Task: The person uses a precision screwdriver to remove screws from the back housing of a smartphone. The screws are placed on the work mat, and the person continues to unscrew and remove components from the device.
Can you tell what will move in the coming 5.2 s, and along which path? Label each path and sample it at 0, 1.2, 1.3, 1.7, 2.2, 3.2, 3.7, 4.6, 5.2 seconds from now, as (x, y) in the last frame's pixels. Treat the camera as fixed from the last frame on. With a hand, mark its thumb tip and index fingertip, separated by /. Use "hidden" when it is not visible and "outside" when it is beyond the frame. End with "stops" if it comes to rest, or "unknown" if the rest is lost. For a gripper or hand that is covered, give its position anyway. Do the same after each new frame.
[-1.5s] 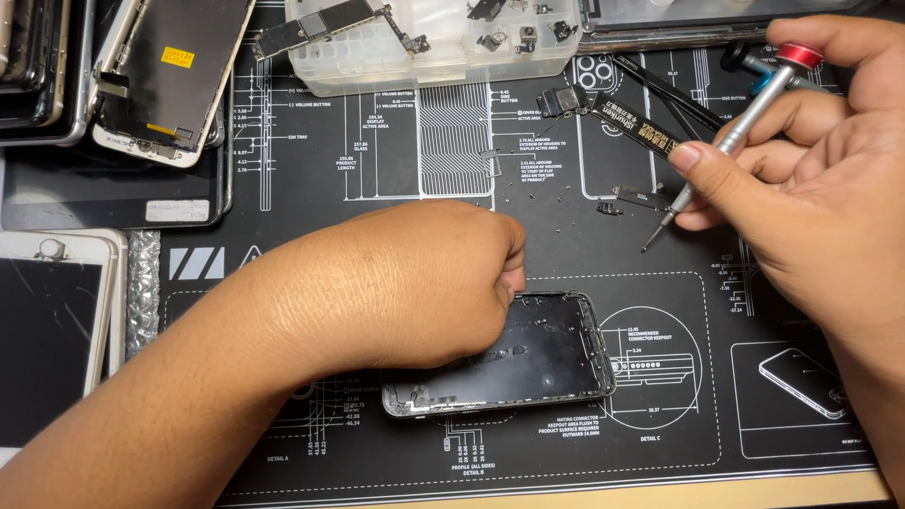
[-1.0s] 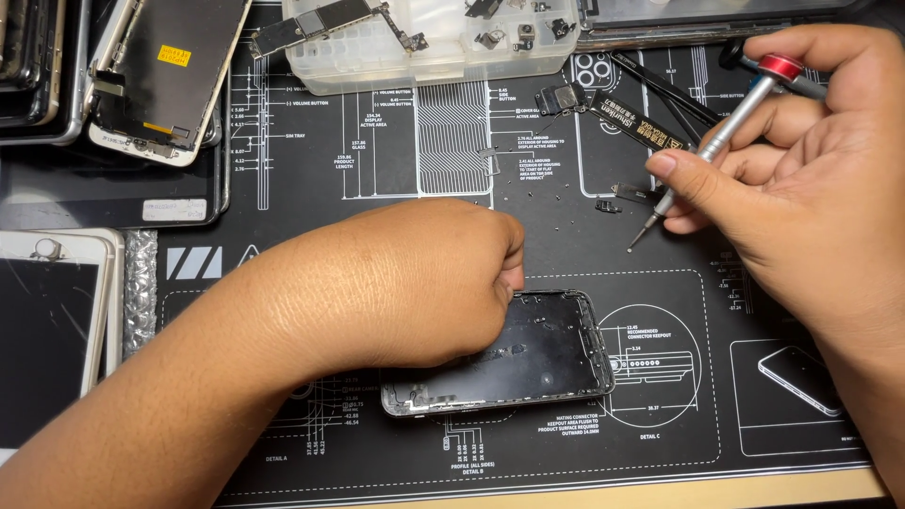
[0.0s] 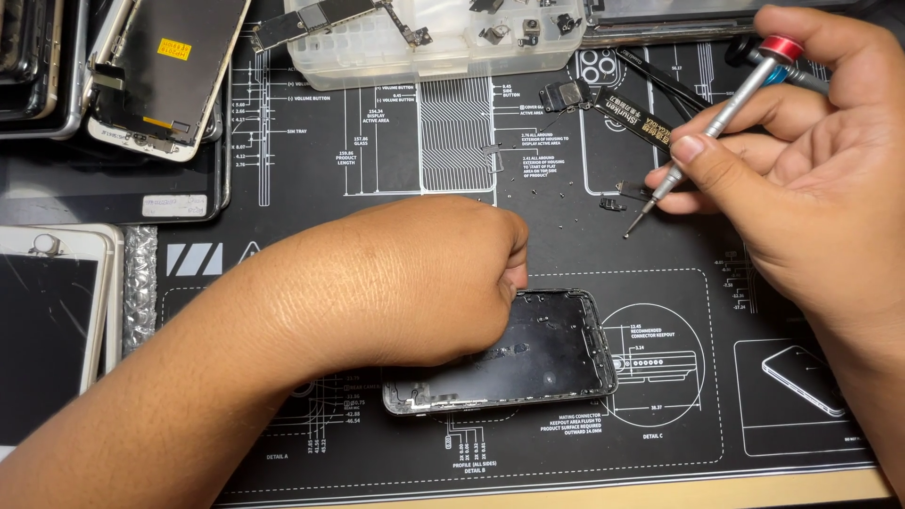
black smartphone back housing: (503, 355) (505, 355) (504, 356) (504, 357) (504, 356) (495, 353) (483, 354) stops
silver precision screwdriver with red cap: (710, 131) (714, 125) (714, 125) (715, 124) (720, 120) (667, 395) (640, 378) (597, 402) (574, 409)
left hand: (494, 282)/(495, 305) (495, 283)/(496, 304) (496, 283)/(496, 303) (497, 282)/(495, 304) (492, 284)/(496, 304) (440, 300)/(488, 327) (442, 302)/(451, 331) (444, 304)/(451, 326) (430, 322)/(450, 345)
right hand: (679, 142)/(766, 30) (690, 133)/(775, 19) (698, 129)/(778, 17) (713, 124)/(777, 22) (715, 117)/(780, 20) (641, 459)/(681, 400) (766, 466)/(656, 358) (650, 489)/(592, 389) (619, 508)/(580, 399)

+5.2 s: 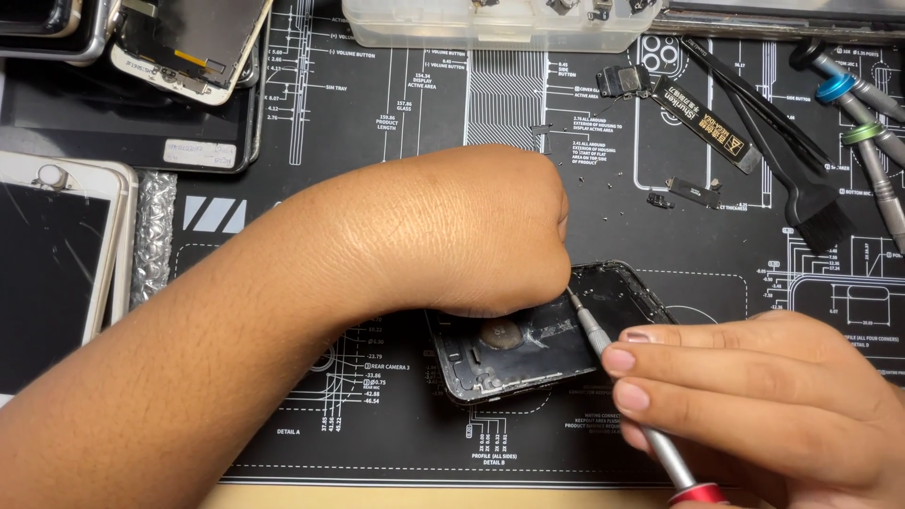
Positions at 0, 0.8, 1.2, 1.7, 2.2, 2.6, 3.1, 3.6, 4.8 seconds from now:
silver precision screwdriver with red cap: (631, 396) (605, 385) (623, 379) (613, 374) (624, 368) (611, 371) (605, 375) outside (865, 126)
left hand: (494, 296)/(510, 321) (509, 276)/(541, 296) (525, 266)/(548, 302) (524, 270)/(544, 308) (535, 271)/(545, 302) (528, 270)/(541, 301) (526, 268)/(542, 300) (531, 273)/(562, 307) (564, 265)/(547, 293)
right hand: (676, 497)/(639, 387) (657, 495)/(621, 392) (632, 472)/(637, 388) (611, 461)/(618, 410) (624, 429)/(637, 404) (609, 446)/(620, 382) (605, 464)/(608, 376) (896, 241)/(840, 220) (864, 106)/outside

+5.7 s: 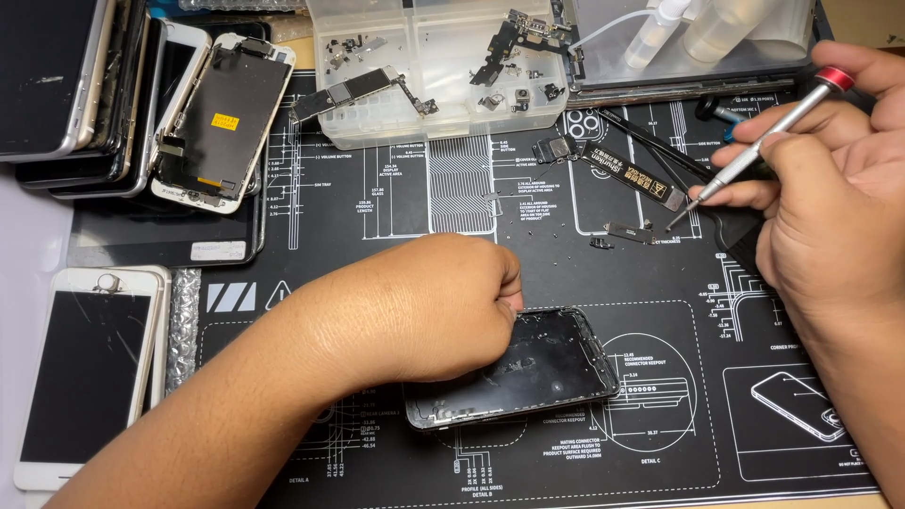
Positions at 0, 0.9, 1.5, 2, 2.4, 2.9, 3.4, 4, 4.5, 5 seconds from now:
black smartphone back housing: (509, 369) (511, 368) (512, 368) (513, 376) (557, 395) (572, 386) stops
silver precision screwdriver with red cap: (754, 151) (744, 149) (748, 146) (772, 146) (790, 302) (670, 414) (652, 405) (643, 408) (623, 421) (618, 418)
left hand: (504, 304)/(494, 331) (506, 304)/(498, 332) (505, 303)/(499, 330) (496, 311)/(495, 336) (510, 348)/(533, 372) (526, 357)/(568, 373) (530, 359)/(566, 379) (527, 355)/(561, 367) stops
right hand: (771, 133)/(823, 61) (738, 118)/(804, 58) (745, 111)/(811, 54) (773, 112)/(853, 40) (771, 323)/(756, 294) (760, 477)/(673, 406) (723, 464)/(659, 395) (692, 470)/(648, 389) (632, 457)/(625, 410) (624, 460)/(618, 411)

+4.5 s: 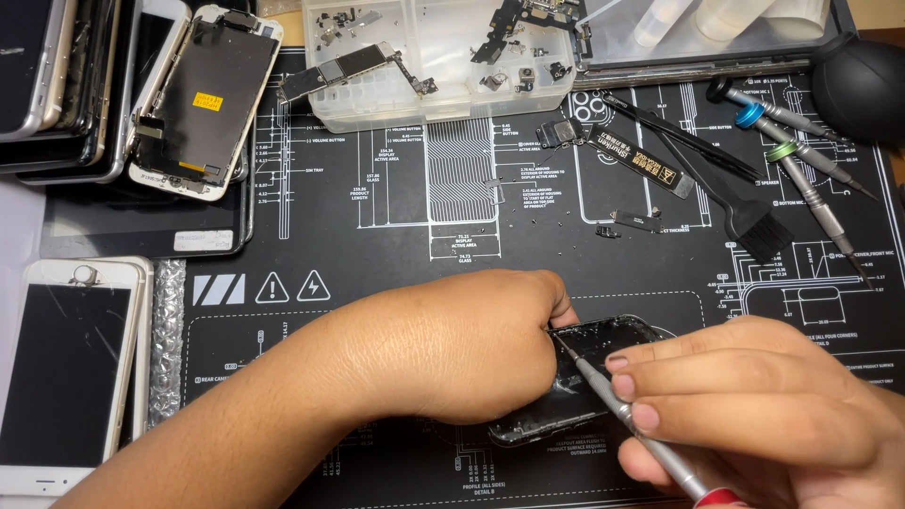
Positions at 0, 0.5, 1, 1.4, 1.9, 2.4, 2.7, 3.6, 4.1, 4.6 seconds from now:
black smartphone back housing: (577, 385) (576, 385) (576, 385) (574, 382) (573, 388) (573, 384) (570, 385) (568, 382) (566, 383) (573, 409)
silver precision screwdriver with red cap: (632, 418) (627, 416) (621, 415) (623, 407) (622, 417) (620, 415) (616, 424) (614, 423) (608, 419) (875, 273)
right hand: (641, 456)/(635, 408) (633, 459)/(628, 409) (643, 476)/(625, 405) (676, 488)/(637, 392) (631, 468)/(624, 394) (664, 483)/(627, 389) (602, 454)/(615, 394) (605, 455)/(610, 399) (603, 456)/(606, 399) (881, 267)/(804, 256)

